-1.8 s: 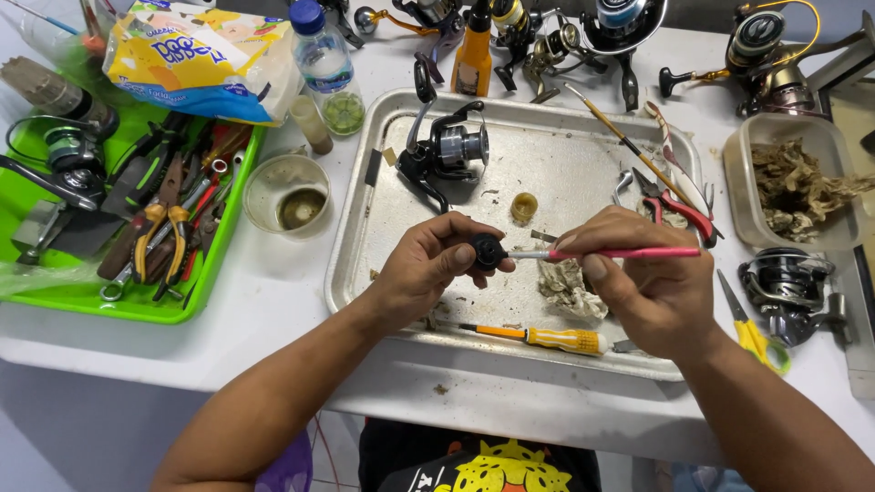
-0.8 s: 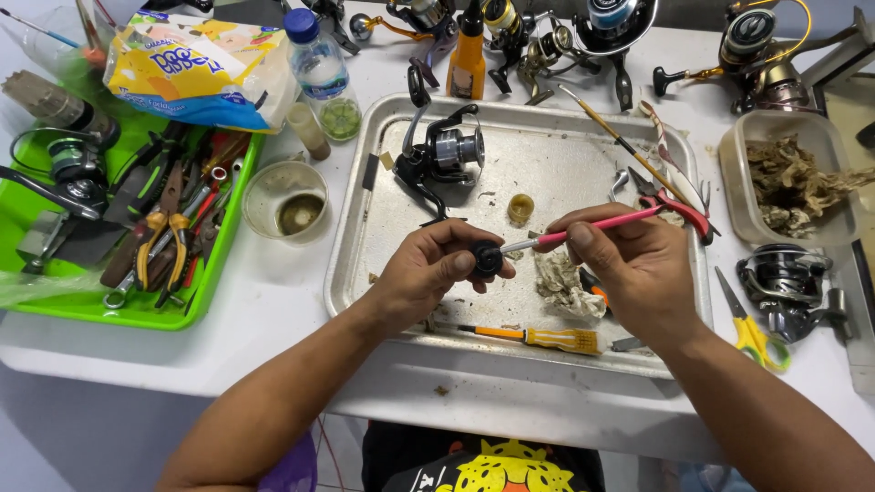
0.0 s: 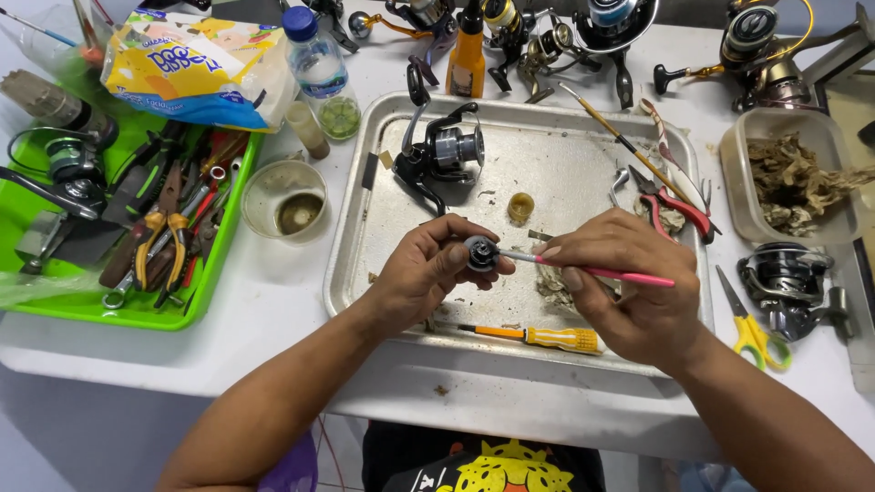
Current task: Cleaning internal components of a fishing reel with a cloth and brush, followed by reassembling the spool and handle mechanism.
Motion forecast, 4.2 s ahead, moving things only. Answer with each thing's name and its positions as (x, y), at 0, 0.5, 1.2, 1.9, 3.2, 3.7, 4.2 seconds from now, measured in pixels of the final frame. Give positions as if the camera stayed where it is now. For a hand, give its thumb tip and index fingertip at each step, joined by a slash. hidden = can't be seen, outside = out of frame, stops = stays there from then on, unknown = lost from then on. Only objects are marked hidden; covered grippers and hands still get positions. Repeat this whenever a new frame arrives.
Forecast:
pink-handled small brush: (585, 268) (581, 168) (567, 219) (562, 228) hidden hidden hidden
round black drag knob: (480, 253) (477, 256) (475, 255) (484, 264) (553, 237) (561, 204) (556, 203)
left hand: (465, 252)/(487, 241) (456, 250)/(492, 242) (462, 259)/(485, 231) (470, 261)/(496, 243) (463, 230)/(471, 238) (463, 196)/(401, 109) (456, 182)/(420, 112)
right hand: (560, 269)/(549, 260) (601, 189)/(568, 175) (560, 218)/(565, 213) (553, 222)/(559, 200) (536, 267)/(559, 225) (545, 226)/(567, 190) (544, 229)/(554, 185)

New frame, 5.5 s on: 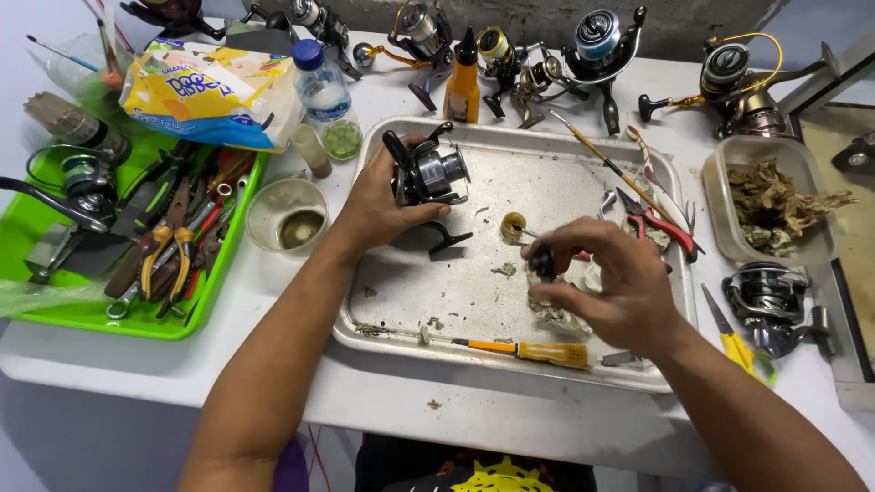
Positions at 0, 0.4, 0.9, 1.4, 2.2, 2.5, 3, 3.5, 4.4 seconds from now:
round black drag knob: (543, 261) (546, 243) (552, 249) hidden hidden hidden (551, 227) (545, 244) (541, 245)
black and silver spinning reel: (425, 175) (463, 230) (456, 259) (468, 280) (471, 283) (476, 296) (463, 244) (472, 244) (475, 246)
left hand: (447, 212)/(423, 142) (469, 284)/(472, 178) (415, 309)/(488, 207) (435, 328)/(502, 230) (441, 340)/(511, 238) (446, 343)/(506, 245) (458, 297)/(481, 190) (485, 296)/(491, 193) (493, 294)/(492, 195)
right hand: (536, 297)/(546, 246) (539, 268)/(551, 219) (547, 280)/(544, 228) (548, 285)/(537, 257) (553, 285)/(532, 264) (550, 280)/(529, 274) (560, 252)/(553, 204) (548, 268)/(551, 220) (541, 264)/(550, 236)

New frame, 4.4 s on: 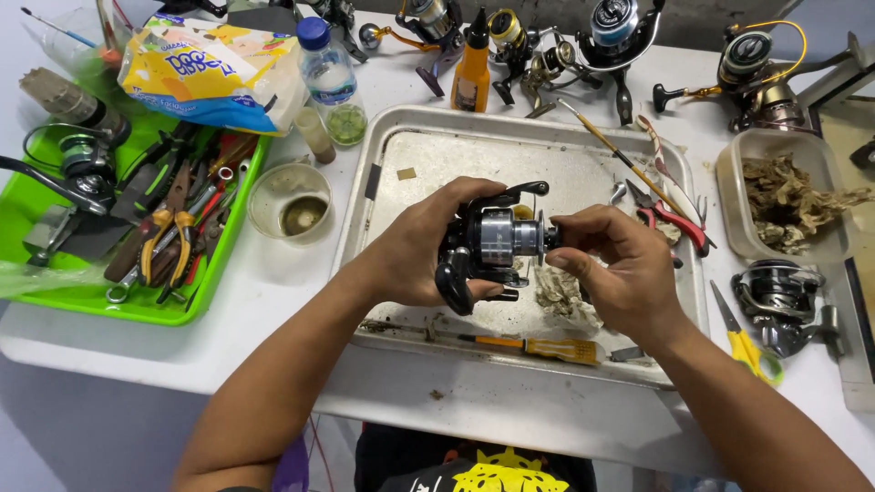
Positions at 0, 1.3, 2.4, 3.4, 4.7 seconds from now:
round black drag knob: (550, 238) (546, 251) (540, 266) (542, 270) hidden
black and silver spinning reel: (483, 238) (475, 243) (476, 253) (481, 260) (492, 264)
left hand: (500, 287)/(502, 185) (476, 290)/(501, 198) (472, 288)/(506, 219) (479, 310)/(510, 209) (498, 317)/(523, 218)
right hand: (549, 257)/(559, 228) (547, 265)/(548, 229) (547, 278)/(539, 260) (547, 280)/(546, 273) (553, 267)/(552, 277)

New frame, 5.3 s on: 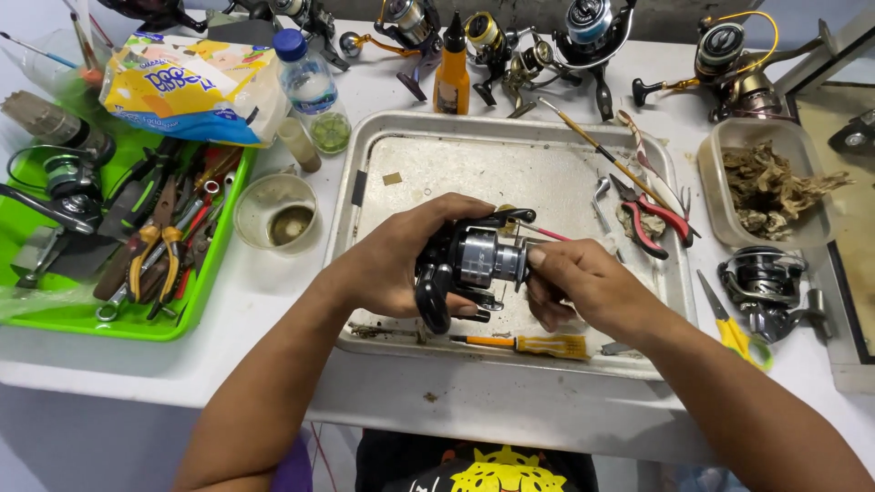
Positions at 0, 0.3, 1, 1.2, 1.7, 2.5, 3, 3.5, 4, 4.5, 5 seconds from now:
black and silver spinning reel: (466, 257) (463, 257) (465, 250) (465, 252) (470, 254) (471, 238) (477, 250) (473, 247) (477, 252) (477, 244) (483, 250)
left hand: (477, 312)/(491, 209) (466, 307)/(484, 204) (472, 301)/(489, 198) (469, 303)/(490, 204) (475, 301)/(492, 205) (479, 295)/(487, 184) (488, 304)/(495, 199) (483, 277)/(493, 209) (499, 308)/(500, 201) (490, 294)/(495, 196) (502, 306)/(499, 197)
right hand: (535, 258)/(542, 302) (527, 275)/(528, 262) (528, 257)/(530, 257) (528, 271)/(528, 258) (530, 278)/(530, 251) (534, 247)/(521, 260) (522, 285)/(527, 242) (516, 289)/(519, 226) (543, 251)/(528, 263) (529, 266)/(528, 223) (526, 283)/(522, 219)

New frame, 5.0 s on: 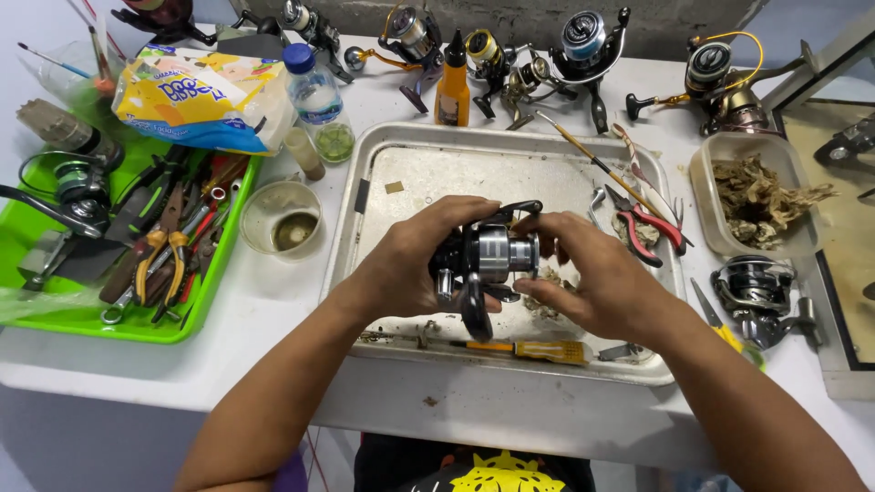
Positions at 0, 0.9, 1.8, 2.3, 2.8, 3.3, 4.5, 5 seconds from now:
round black drag knob: hidden hidden hidden hidden hidden hidden (527, 235) (492, 176)
black and silver spinning reel: (481, 254) (465, 232) (479, 249) (476, 249) (475, 249) (476, 252) (468, 237) (444, 201)
left hand: (499, 309)/(496, 203) (484, 277)/(464, 172) (493, 291)/(494, 216) (492, 294)/(493, 213) (488, 295)/(488, 215) (488, 299)/(493, 215) (483, 288)/(476, 194) (435, 232)/(436, 160)
right hand: (523, 287)/(518, 225) (581, 218)/(533, 238) (528, 272)/(535, 223) (522, 272)/(528, 232) (541, 264)/(536, 240) (523, 275)/(531, 234) (568, 237)/(535, 201) (552, 295)/(512, 237)

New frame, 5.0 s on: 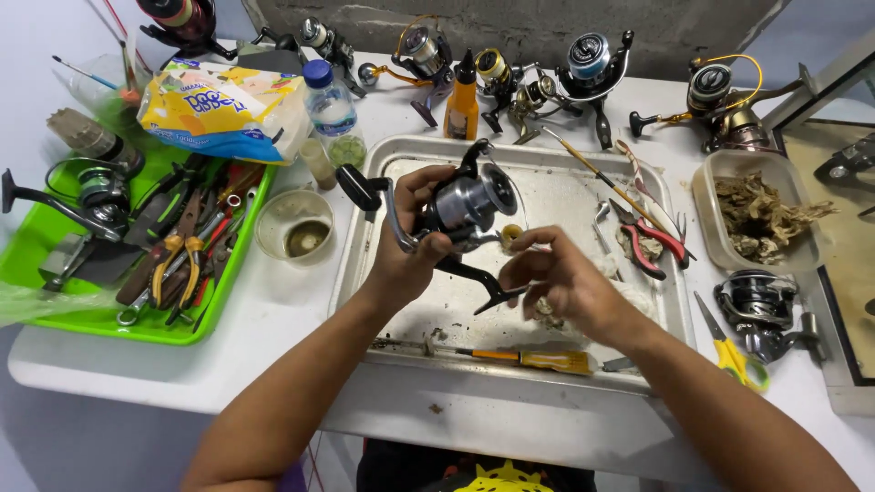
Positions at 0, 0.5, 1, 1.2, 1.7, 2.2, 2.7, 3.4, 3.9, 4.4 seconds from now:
round black drag knob: (500, 189) (543, 167) (560, 150) (561, 135) (558, 145) (557, 149) (557, 153) (568, 135) (556, 147) (547, 159)
black and silver spinning reel: (454, 212) (530, 222) (554, 207) (553, 198) (554, 201) (559, 204) (557, 201) (562, 195) (556, 202) (546, 210)
left hand: (445, 241)/(447, 172) (410, 203)/(419, 157) (500, 276)/(501, 272) (458, 256)/(458, 249) (473, 203)/(471, 205) (503, 251)/(506, 261) (506, 327)/(508, 315) (461, 240)/(454, 238) (467, 208)/(458, 210) (490, 265)/(493, 263)
right hand: (557, 304)/(518, 248) (614, 240)/(589, 301) (614, 212)/(598, 269) (625, 217)/(609, 276) (626, 219)/(617, 282) (629, 218)/(621, 280) (626, 224)/(622, 285) (641, 220)/(629, 286) (627, 224)/(621, 283) (620, 228)/(614, 288)

